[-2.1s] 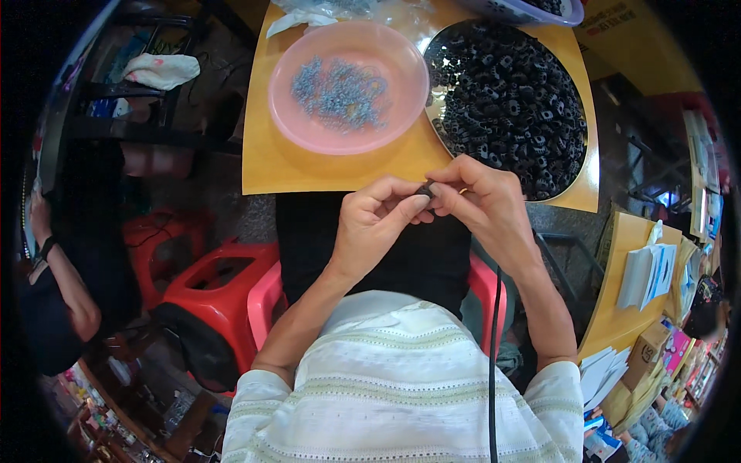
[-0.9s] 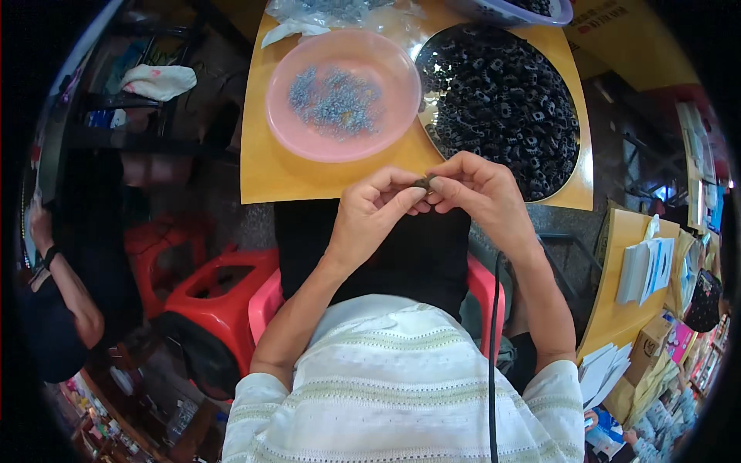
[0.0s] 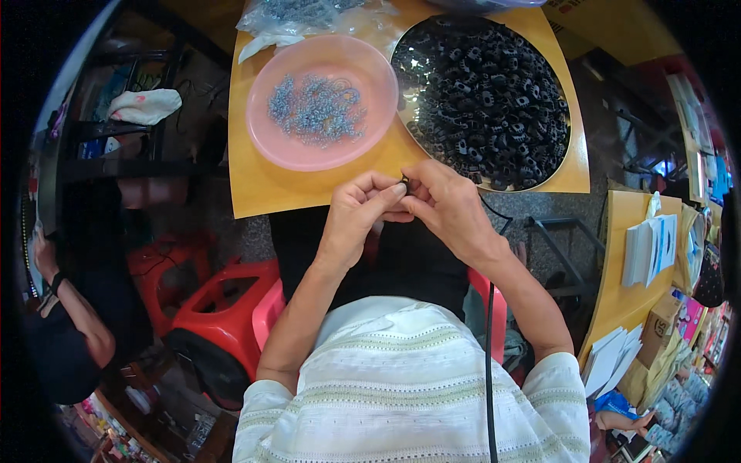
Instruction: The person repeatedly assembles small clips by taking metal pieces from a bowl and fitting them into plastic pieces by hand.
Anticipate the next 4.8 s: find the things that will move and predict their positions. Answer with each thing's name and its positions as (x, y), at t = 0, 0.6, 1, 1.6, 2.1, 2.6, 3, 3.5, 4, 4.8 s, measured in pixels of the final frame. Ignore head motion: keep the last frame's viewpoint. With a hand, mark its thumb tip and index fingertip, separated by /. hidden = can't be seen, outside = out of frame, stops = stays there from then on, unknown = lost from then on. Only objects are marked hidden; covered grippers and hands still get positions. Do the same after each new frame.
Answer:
black plastic clip: (404, 184) (404, 190) (406, 203) hidden hidden hidden hidden hidden hidden hidden
black plastic clip body: hidden hidden hidden hidden hidden hidden (515, 64) (395, 169) (359, 178) (354, 187)
left hand: (398, 186)/(403, 187) (398, 194)/(405, 194) (400, 202)/(414, 207) (419, 192)/(429, 200) outside outside (440, 135)/(447, 130) (386, 166)/(396, 151) (353, 185)/(365, 168) (352, 186)/(360, 175)
right hand: (407, 200)/(414, 177) (406, 208)/(415, 183) (409, 219)/(411, 192) (425, 211)/(426, 187) (507, 150)/(512, 127) (542, 97)/(545, 89) (506, 68)/(514, 55) (408, 179)/(391, 148) (369, 106)/(375, 96) (383, 79)/(384, 67)

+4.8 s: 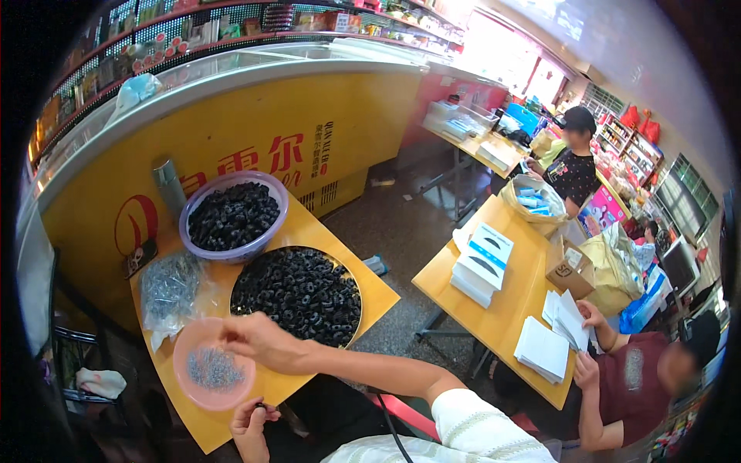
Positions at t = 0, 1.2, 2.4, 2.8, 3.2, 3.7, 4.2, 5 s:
black plastic clip body: (261, 406) (261, 413) (295, 408) (299, 410) (298, 414) (281, 402) (266, 399) (309, 401)
left hand: (258, 406)/(259, 398) (263, 422)/(255, 409) (296, 415)/(293, 405) (300, 416)/(297, 407) (300, 422)/(296, 412) (284, 411)/(277, 402) (270, 406)/(265, 399) (310, 407)/(305, 397)
right hand: (231, 346)/(228, 339) (265, 411)/(252, 403) (269, 332)/(264, 329) (251, 345)/(248, 341) (262, 314)/(256, 307) (264, 326)/(257, 322) (289, 353)/(279, 347) (279, 355)/(267, 348)

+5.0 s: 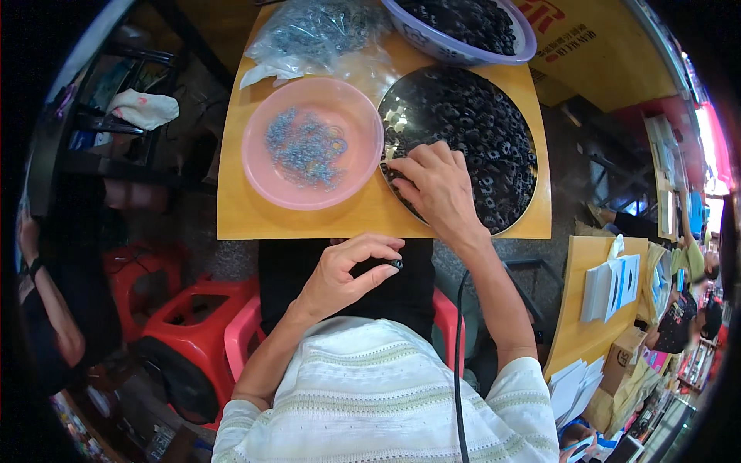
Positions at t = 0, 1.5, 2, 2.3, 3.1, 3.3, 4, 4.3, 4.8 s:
black plastic clip body: (396, 264) (370, 225) (367, 225) (365, 224) (379, 215) (381, 216) (392, 216) (388, 219) (384, 223)
small black plastic insert: hidden (395, 189) (374, 217) (375, 219) hidden hidden hidden hidden hidden
left hand: (390, 270)/(396, 256) (363, 236)/(368, 219) unknown
right hand: (403, 183)/(398, 165) (404, 191)/(397, 181) (382, 219)/(378, 209) (381, 221)/(378, 214) (380, 236)/(387, 203) (384, 236)/(393, 208) (393, 233)/(401, 206) (407, 214)/(403, 208) (399, 218)/(400, 213)

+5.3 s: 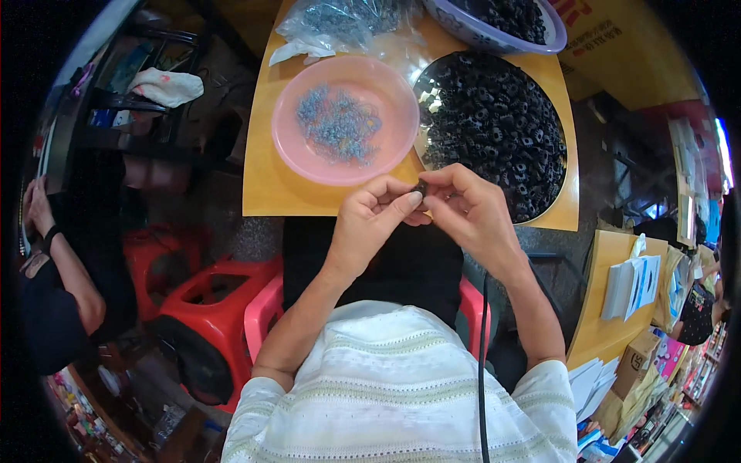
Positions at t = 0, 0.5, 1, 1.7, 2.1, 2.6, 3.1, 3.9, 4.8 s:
black plastic clip body: hidden hidden hidden hidden hidden hidden (497, 101) (466, 187) (401, 217)
left hand: (414, 198)/(418, 193) (417, 199)/(422, 194) (420, 210)/(435, 217) (491, 3)/outside (511, 29)/(511, 14) (498, 83)/(502, 70) (499, 107)/(495, 97) (454, 194)/(451, 176) (403, 225)/(399, 209)
right hand: (427, 201)/(428, 185) (423, 217)/(426, 179) (430, 228)/(435, 196) (610, 297)/(598, 283) (612, 376)/(612, 358) (552, 236)/(552, 230) (506, 202)/(523, 201) (516, 208)/(526, 196) (394, 141)/(394, 138)

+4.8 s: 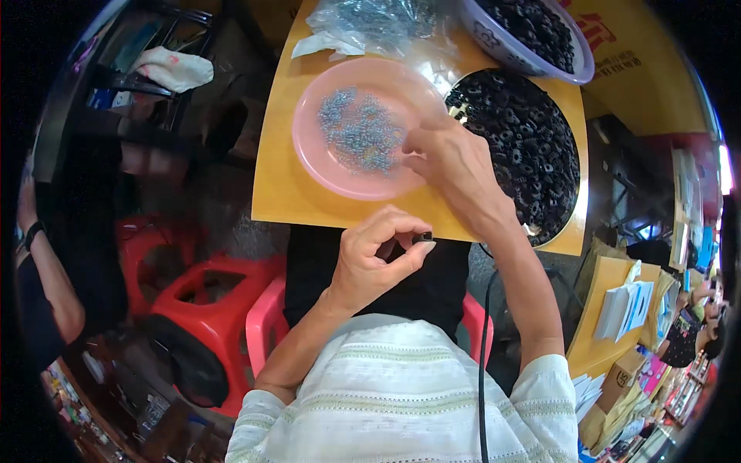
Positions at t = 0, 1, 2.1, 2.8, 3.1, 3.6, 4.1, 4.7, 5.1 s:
black plastic clip body: (424, 237) (405, 211) (444, 215) (373, 181) (364, 174) (358, 147) (401, 188) (437, 231) (454, 253)
small metal spring: hidden (420, 214) (472, 218) (409, 169) (403, 164) (429, 157) (420, 190) hidden hidden
left hand: (424, 245)/(423, 230) (400, 221)/(395, 199) (446, 229)/(448, 199) (399, 177)/(400, 163) (390, 164)/(391, 161) (387, 136)/(390, 118) (407, 195)/(389, 117) (427, 239)/(425, 185) (458, 260)/(467, 229)
right hand: (419, 155)/(420, 153) (436, 220)/(437, 203) (492, 221)/(483, 212) (432, 164)/(423, 172) (421, 166)/(414, 163) (439, 160)/(433, 153) (437, 194)/(433, 179) (448, 262)/(439, 231) (497, 224)/(498, 214)

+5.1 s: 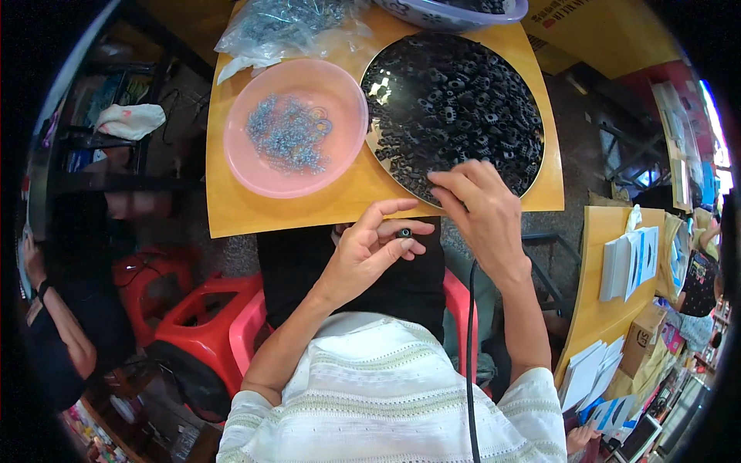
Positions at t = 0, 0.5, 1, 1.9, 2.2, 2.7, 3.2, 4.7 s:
black plastic clip body: (403, 233) (395, 229) (385, 221) (380, 213) (381, 214) (382, 219) (380, 203) (375, 195)
small black plastic insert: hidden hidden hidden (407, 184) (397, 209) (392, 217) hidden hidden
left hand: (408, 240)/(413, 205) (394, 238)/(406, 222) (383, 230)/(390, 214) (372, 221)/(382, 198) (372, 224)/(382, 202) (374, 231)/(380, 211) (376, 209)/(382, 196) (367, 204)/(375, 189)
right hand: (443, 193)/(441, 182) (417, 163)/(414, 159) (410, 163)/(407, 153) (410, 190)/(411, 178) (400, 217)/(402, 201) (402, 219)/(395, 208) (394, 198)/(392, 192) (397, 196)/(385, 178)

